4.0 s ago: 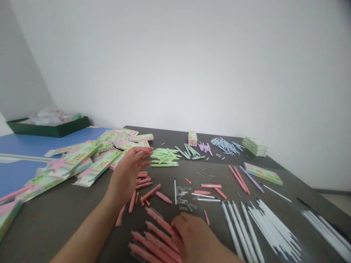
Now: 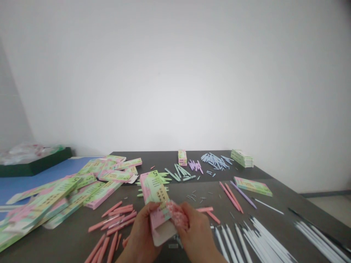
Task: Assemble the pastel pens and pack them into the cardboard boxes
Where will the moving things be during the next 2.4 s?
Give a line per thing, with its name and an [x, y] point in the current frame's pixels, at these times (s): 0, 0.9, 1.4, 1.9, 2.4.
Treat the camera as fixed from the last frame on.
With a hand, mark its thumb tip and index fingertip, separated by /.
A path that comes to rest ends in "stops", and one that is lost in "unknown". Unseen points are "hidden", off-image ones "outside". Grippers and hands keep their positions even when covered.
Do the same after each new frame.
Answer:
bunch of pink pens: [178, 217] [166, 232] [171, 227] [176, 222] [211, 207]
green and pink cardboard pen box: [156, 201] hidden hidden [141, 200] [159, 216]
right hand: [176, 217]/[177, 220] [164, 238]/[158, 232] unknown

